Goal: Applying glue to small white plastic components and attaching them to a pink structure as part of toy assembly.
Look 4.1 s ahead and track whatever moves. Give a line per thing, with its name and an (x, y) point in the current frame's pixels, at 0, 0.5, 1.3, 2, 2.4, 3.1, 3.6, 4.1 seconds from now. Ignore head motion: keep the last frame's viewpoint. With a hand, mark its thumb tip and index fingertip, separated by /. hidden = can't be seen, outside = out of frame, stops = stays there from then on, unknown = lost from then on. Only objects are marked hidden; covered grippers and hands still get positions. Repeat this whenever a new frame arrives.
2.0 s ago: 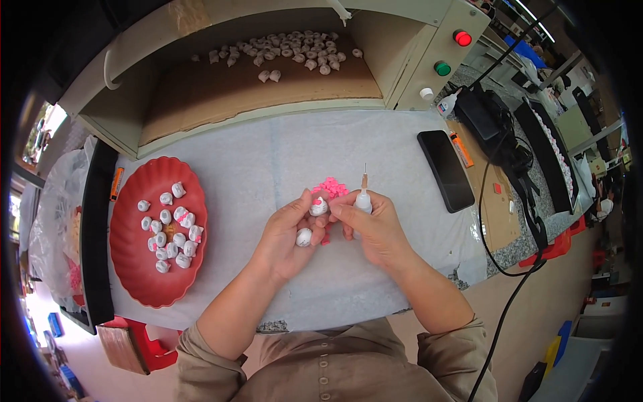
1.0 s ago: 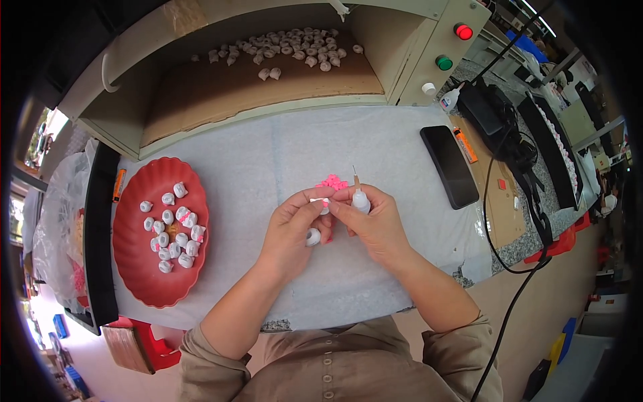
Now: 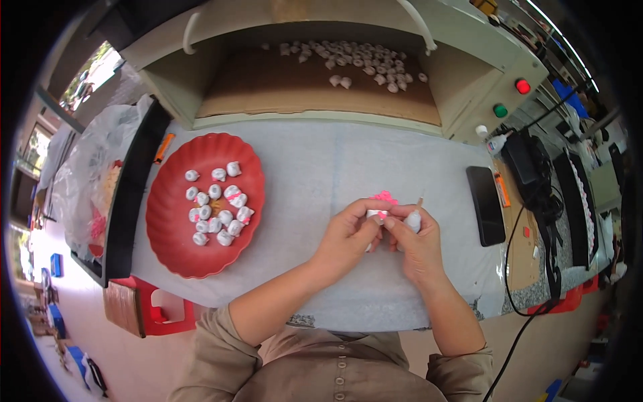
glue bottle with needle tip: (413, 220) (417, 218) (442, 206) (440, 226) (439, 228) (437, 236) (426, 244) (429, 243)
small white plastic component: (376, 215) (325, 205) (246, 190) stops
small white plastic component: (368, 246) (246, 183) (373, 209) (380, 213) stops
left hand: (380, 219)/(391, 209) (259, 175)/(245, 160) (361, 198)/(375, 195) (372, 211)/(384, 200) stops
right hand: (389, 218)/(391, 211) (397, 213)/(395, 212) (439, 208)/(442, 193) (436, 228)/(447, 214) (434, 230)/(446, 217) (421, 238)/(441, 221) (402, 248)/(433, 230) (406, 247)/(435, 230)

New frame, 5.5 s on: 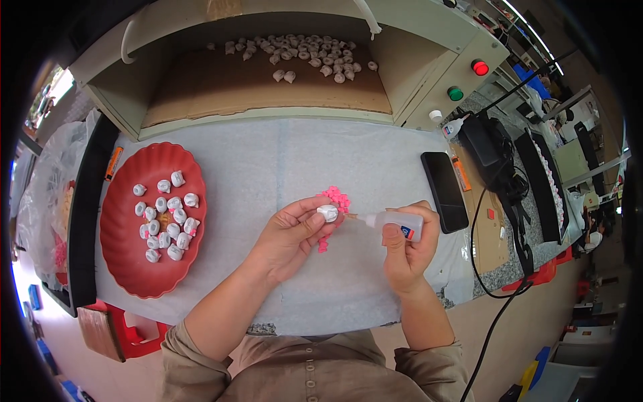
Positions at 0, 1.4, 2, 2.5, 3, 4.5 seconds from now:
glue bottle with needle tip: (396, 223) (384, 211) (375, 218) (372, 219) (370, 222) (381, 221)
small white plastic component: (328, 212) (312, 191) (331, 212) (332, 212) (327, 212) hidden
tiny pink plastic piece: hidden (354, 213) (339, 213) (338, 215) hidden hidden
left hand: (321, 213)/(329, 199) (303, 192)/(311, 180) (331, 216)/(336, 202) (330, 217)/(334, 205) (331, 216)/(332, 206) (215, 130)/(216, 128)
right hand: (385, 225)/(400, 211) (356, 213)/(358, 211) (347, 212)/(347, 209) (347, 210)/(345, 208) (345, 214)/(340, 209) (353, 217)/(350, 215)

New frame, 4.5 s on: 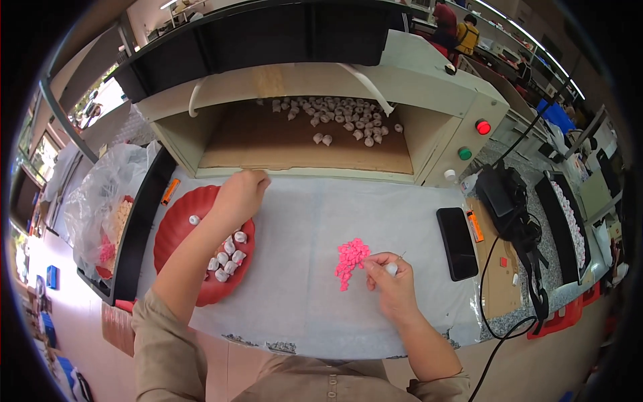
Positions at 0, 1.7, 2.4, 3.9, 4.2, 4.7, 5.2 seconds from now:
glue bottle with needle tip: (391, 268) (372, 277) (383, 269) (398, 281) (397, 281) (395, 283) (390, 289)
small white plastic component: hidden (351, 271) (344, 260) (348, 271) stops
handful of white plastic components: hidden (333, 298) (322, 288) (321, 284) stops
left hand: (260, 183)/(261, 181) (345, 264)/(353, 274) (340, 261)/(349, 253) (343, 276)/(348, 264) stops
right hand: (367, 264)/(366, 262) (349, 281)/(351, 262) (390, 256)/(382, 250) (392, 286)/(406, 270) (389, 285)/(405, 270) (383, 288)/(401, 272) (373, 294)/(395, 277)

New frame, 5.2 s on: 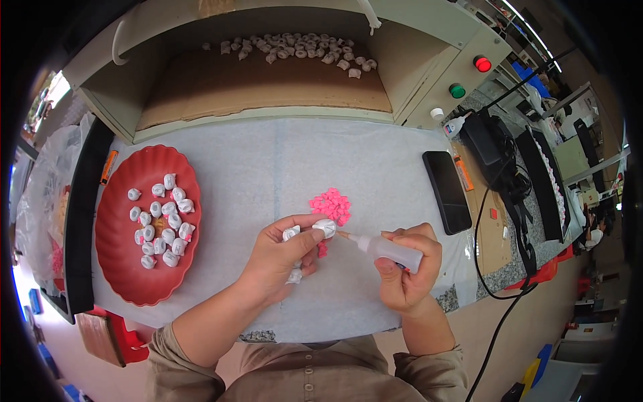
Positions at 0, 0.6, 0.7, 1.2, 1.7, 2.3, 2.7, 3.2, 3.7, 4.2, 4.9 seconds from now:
glue bottle with needle tip: (392, 252) (390, 253) (391, 253) (396, 248) (397, 240) (402, 237) (389, 210) (364, 222) (372, 227) (363, 231) (366, 231)
small white plastic component: (325, 228) (324, 228) (324, 228) (325, 229) (326, 229) (325, 228) (306, 208) (299, 198) (323, 221) (325, 223) (326, 228)
handful of white plastic components: (293, 250) (293, 251) (293, 250) (293, 250) (293, 250) (292, 250) (285, 243) (282, 235) (293, 241) (296, 240) (300, 241)
tiny pink plastic piece: hidden hidden hidden hidden hidden hidden hidden (342, 216) (338, 227) (331, 231) (332, 229)
left hand: (320, 232)/(325, 221) (321, 232)/(325, 223) (321, 232)/(325, 223) (321, 234)/(325, 221) (320, 236)/(325, 218) (320, 235)/(326, 219) (302, 212)/(309, 202) (293, 202)/(301, 192) (320, 228)/(324, 212) (322, 233)/(325, 214) (325, 239)/(331, 220)
right hand: (369, 260)/(397, 236) (366, 260)/(396, 237) (366, 259)/(396, 235) (375, 253)/(401, 231) (384, 244)/(402, 226) (396, 236)/(408, 225) (388, 203)/(395, 189) (349, 223)/(346, 213) (346, 230)/(343, 225) (339, 233)/(339, 233) (338, 229)/(336, 222)

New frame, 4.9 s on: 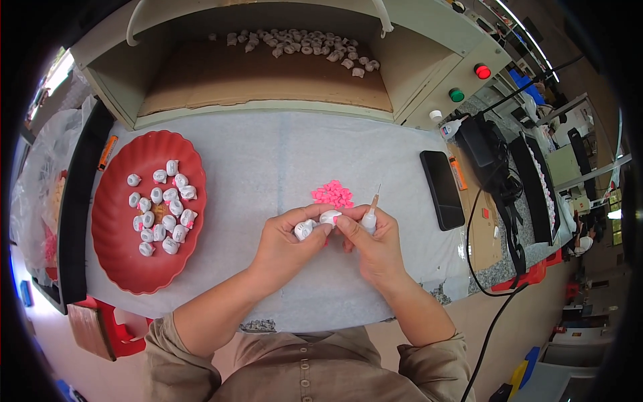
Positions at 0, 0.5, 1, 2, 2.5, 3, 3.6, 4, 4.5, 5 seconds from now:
glue bottle with needle tip: (368, 222) (367, 222) (364, 220) (367, 219) (364, 231) (374, 213) (405, 209) (402, 219) (397, 222) (396, 225)
small white plastic component: (330, 218) (325, 215) (322, 214) (319, 201) (247, 201) (185, 201) stops
handful of white plastic components: (303, 230) (299, 227) (298, 226) (293, 214) (218, 230) (306, 233) (303, 228) (307, 233) stops
tiny pink plastic piece: (335, 220) (331, 218) (329, 215) (326, 203) hidden hidden hidden hidden hidden hidden
left hand: (328, 229)/(334, 211) (326, 224)/(330, 209) (322, 218)/(331, 208) (315, 207)/(321, 199) (218, 179)/(232, 207) (317, 198)/(337, 205) (308, 193)/(328, 194) (315, 201)/(332, 198) (322, 206)/(336, 203) (323, 208)/(336, 203)
right hand: (341, 220)/(339, 213) (341, 222)/(337, 215) (338, 221)/(337, 216) (348, 212)/(343, 210) (353, 211)/(348, 207) (378, 197)/(370, 192) (395, 212)/(409, 194) (392, 221)/(404, 208) (385, 225)/(401, 210) unknown

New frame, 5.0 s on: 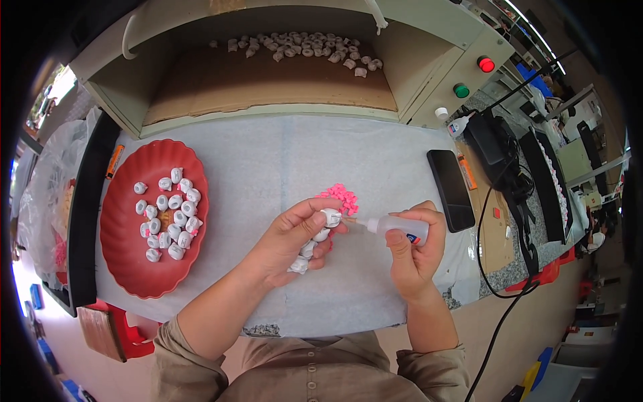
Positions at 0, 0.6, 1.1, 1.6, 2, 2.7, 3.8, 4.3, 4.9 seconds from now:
glue bottle with needle tip: (399, 228) (398, 232) (391, 241) (393, 240) (397, 231) (401, 229) (367, 215) (389, 203) (392, 216)
handful of white plastic components: (312, 241) (313, 240) (313, 239) (313, 239) (312, 240) (312, 239) (294, 220) (297, 224) (304, 229)
tiny pink plastic piece: hidden hidden hidden hidden hidden hidden (346, 211) (364, 209) (367, 205)

